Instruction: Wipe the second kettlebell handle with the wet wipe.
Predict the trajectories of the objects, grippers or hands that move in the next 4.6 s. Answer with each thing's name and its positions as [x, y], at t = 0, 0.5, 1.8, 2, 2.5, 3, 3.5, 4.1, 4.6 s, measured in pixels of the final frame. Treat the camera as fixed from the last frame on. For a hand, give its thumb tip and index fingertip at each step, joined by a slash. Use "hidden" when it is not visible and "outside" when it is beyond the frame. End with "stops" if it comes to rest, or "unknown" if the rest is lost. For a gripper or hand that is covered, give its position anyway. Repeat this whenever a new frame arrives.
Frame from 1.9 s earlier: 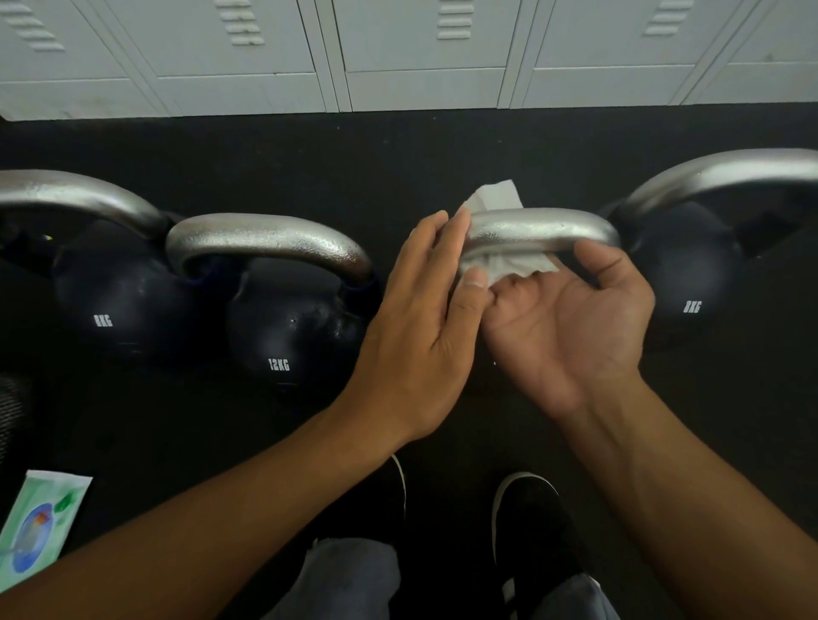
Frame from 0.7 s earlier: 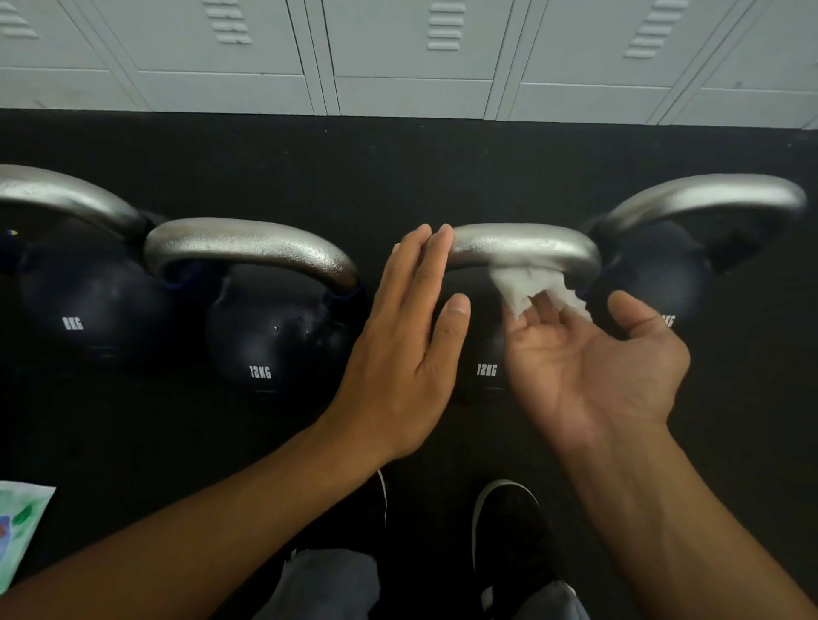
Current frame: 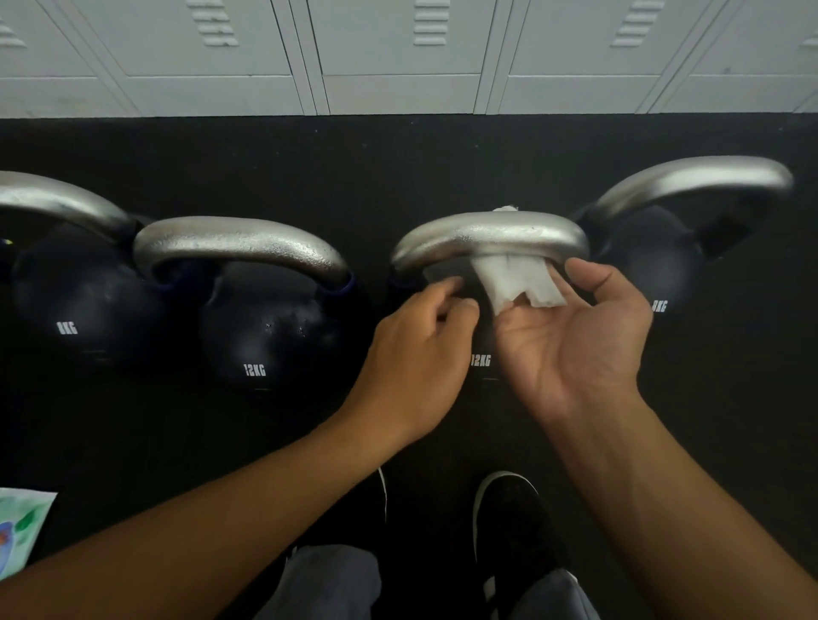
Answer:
white wet wipe: [515, 275] [515, 265] [567, 286] [559, 289] [555, 295] [554, 298] [551, 302] [555, 303] [558, 300]
left hand: [479, 298]/[488, 281] [518, 295]/[533, 244] [572, 361]/[585, 268] [570, 345]/[568, 291] [570, 342]/[559, 294] [562, 342]/[551, 287] [542, 344]/[545, 271] [546, 344]/[551, 268] [540, 352]/[549, 257]
right hand: [557, 260]/[515, 224] [584, 306]/[555, 277] [629, 262]/[578, 229] [625, 263]/[575, 228] [619, 268]/[578, 229] stops

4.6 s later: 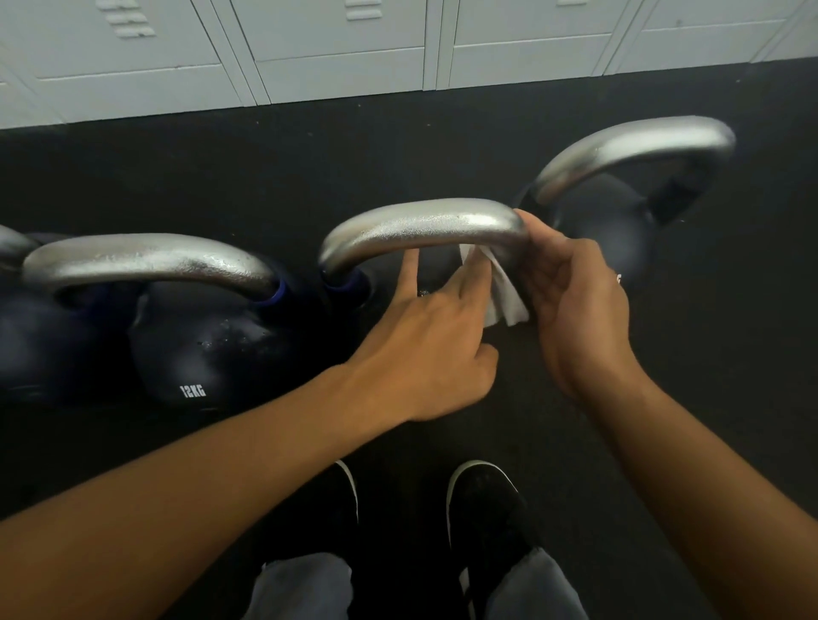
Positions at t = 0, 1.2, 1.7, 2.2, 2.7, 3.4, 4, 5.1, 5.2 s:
white wet wipe: [500, 288] [515, 246] [501, 254] [503, 244] [506, 238] [505, 235] [499, 262] [489, 274] [491, 272]
left hand: [486, 344]/[488, 243] [483, 311]/[494, 238] [424, 333]/[410, 248] [387, 328]/[372, 236] [383, 336]/[363, 240] [396, 335]/[361, 244] stops
right hand: [561, 251]/[516, 216] [527, 302]/[529, 246] [448, 310]/[519, 242] [439, 308]/[513, 240] [438, 306]/[515, 231] [442, 303]/[516, 235] [457, 306]/[532, 245] [449, 307]/[524, 254] [446, 308]/[524, 252]

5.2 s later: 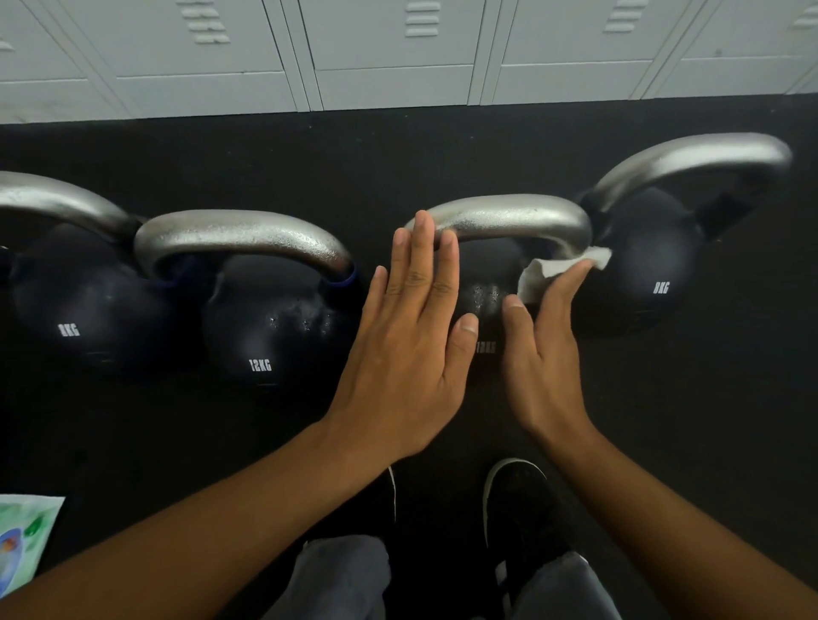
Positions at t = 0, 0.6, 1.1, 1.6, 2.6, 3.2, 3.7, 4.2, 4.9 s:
white wet wipe: [555, 267] [553, 206] [519, 201] [532, 195] [446, 214] [425, 222] [473, 202] [437, 209] [403, 258]
left hand: [466, 316]/[441, 232] [463, 313]/[441, 232] [459, 312]/[439, 231] [490, 311]/[478, 226] [453, 310]/[454, 228] [430, 313]/[428, 236] [467, 303]/[484, 223] [447, 307]/[437, 229] [418, 342]/[404, 271]
right hand: [512, 298]/[585, 251] [479, 297]/[538, 219] [467, 303]/[496, 222] [484, 298]/[508, 217] [546, 259]/[564, 193] [534, 260]/[554, 191] [535, 262]/[556, 193] [531, 265]/[558, 196] [528, 267]/[560, 195]

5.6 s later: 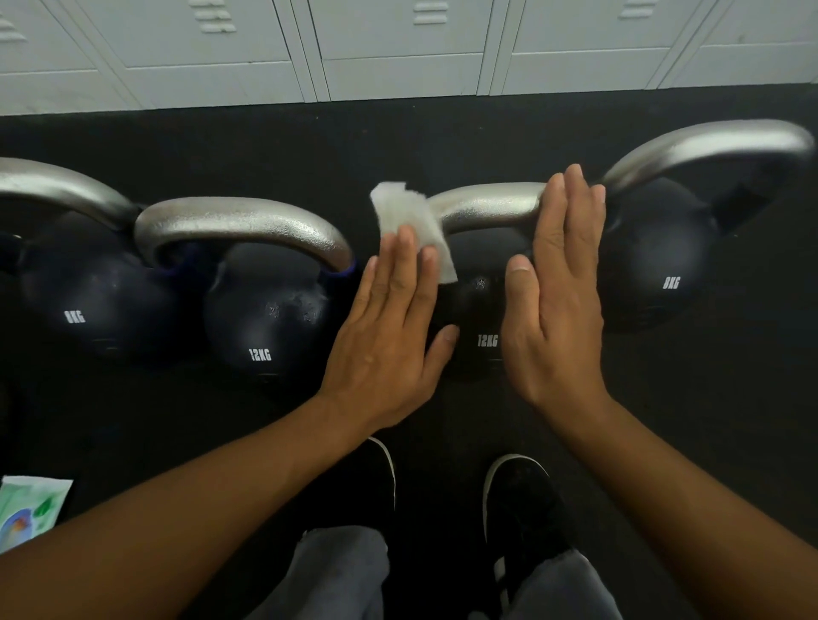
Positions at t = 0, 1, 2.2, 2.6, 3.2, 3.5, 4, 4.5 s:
white wet wipe: [412, 222] [411, 237] [468, 194] [537, 183] [514, 182] [503, 183] [551, 189] [566, 194]
left hand: [449, 320]/[418, 246] [405, 224]/[427, 237] [477, 173]/[478, 191] [539, 171]/[543, 162] [474, 210]/[473, 176] [470, 219]/[461, 191] stops
right hand: [528, 258]/[565, 185] [516, 259]/[543, 185] [526, 267]/[547, 196] [552, 235]/[565, 174] [570, 172]/[529, 194] [562, 174]/[518, 193] [614, 179]/[552, 187] [623, 187]/[561, 202]

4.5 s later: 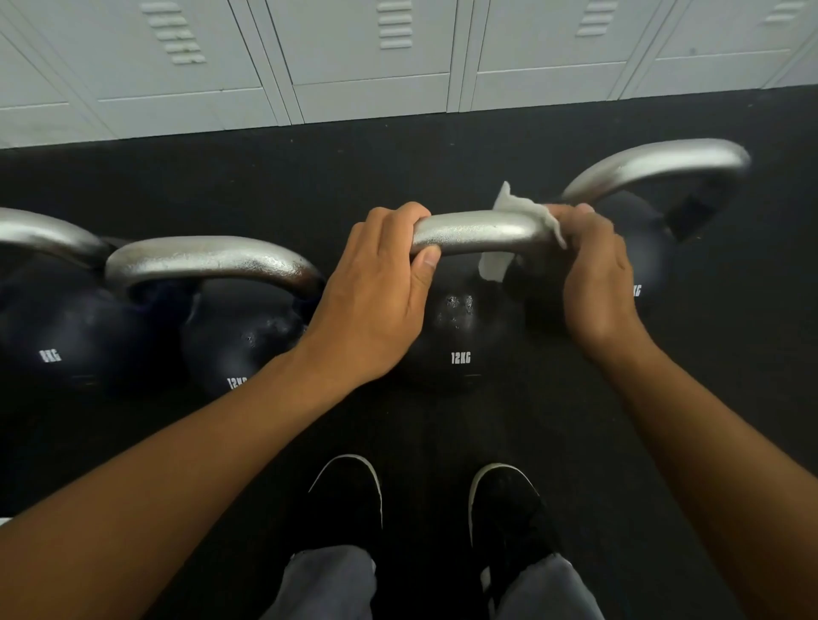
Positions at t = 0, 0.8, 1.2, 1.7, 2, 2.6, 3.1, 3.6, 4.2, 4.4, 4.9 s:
white wet wipe: [521, 217] [537, 233] [552, 238] [534, 228] [544, 246] [545, 246] [535, 215] [508, 208] [490, 211] [492, 230] [470, 232]
right hand: [574, 210]/[517, 225] [568, 243]/[530, 255] [578, 230]/[564, 237] [539, 212]/[526, 249] [555, 230]/[517, 241] [558, 230]/[514, 227] [554, 215]/[510, 240] [530, 200]/[502, 225] [506, 215]/[489, 217] [482, 265]/[509, 207] [468, 265]/[490, 206]

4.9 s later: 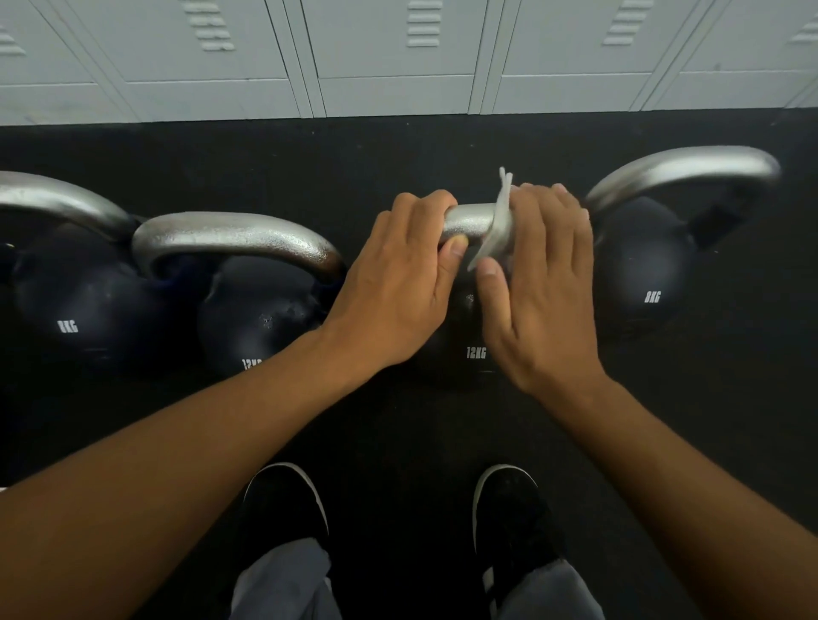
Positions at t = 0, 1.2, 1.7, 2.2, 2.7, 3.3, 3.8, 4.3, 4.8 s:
white wet wipe: [498, 222] [462, 223] [436, 212] [430, 230] [423, 229] [421, 220] [411, 250] [434, 221] [445, 231]
left hand: [457, 239]/[448, 205] [414, 277]/[403, 206] [404, 282]/[394, 216] [400, 304]/[385, 224] [397, 311]/[381, 230] [394, 302]/[382, 232] [410, 276]/[383, 202] [458, 298]/[423, 218] [459, 263]/[426, 202]
right hand: [494, 256]/[518, 200] [451, 250]/[474, 201] [436, 216]/[457, 203] [434, 249]/[446, 208] [426, 265]/[435, 210] [413, 279]/[421, 225] [438, 222]/[435, 176] [502, 222]/[489, 196] [487, 237]/[480, 207]

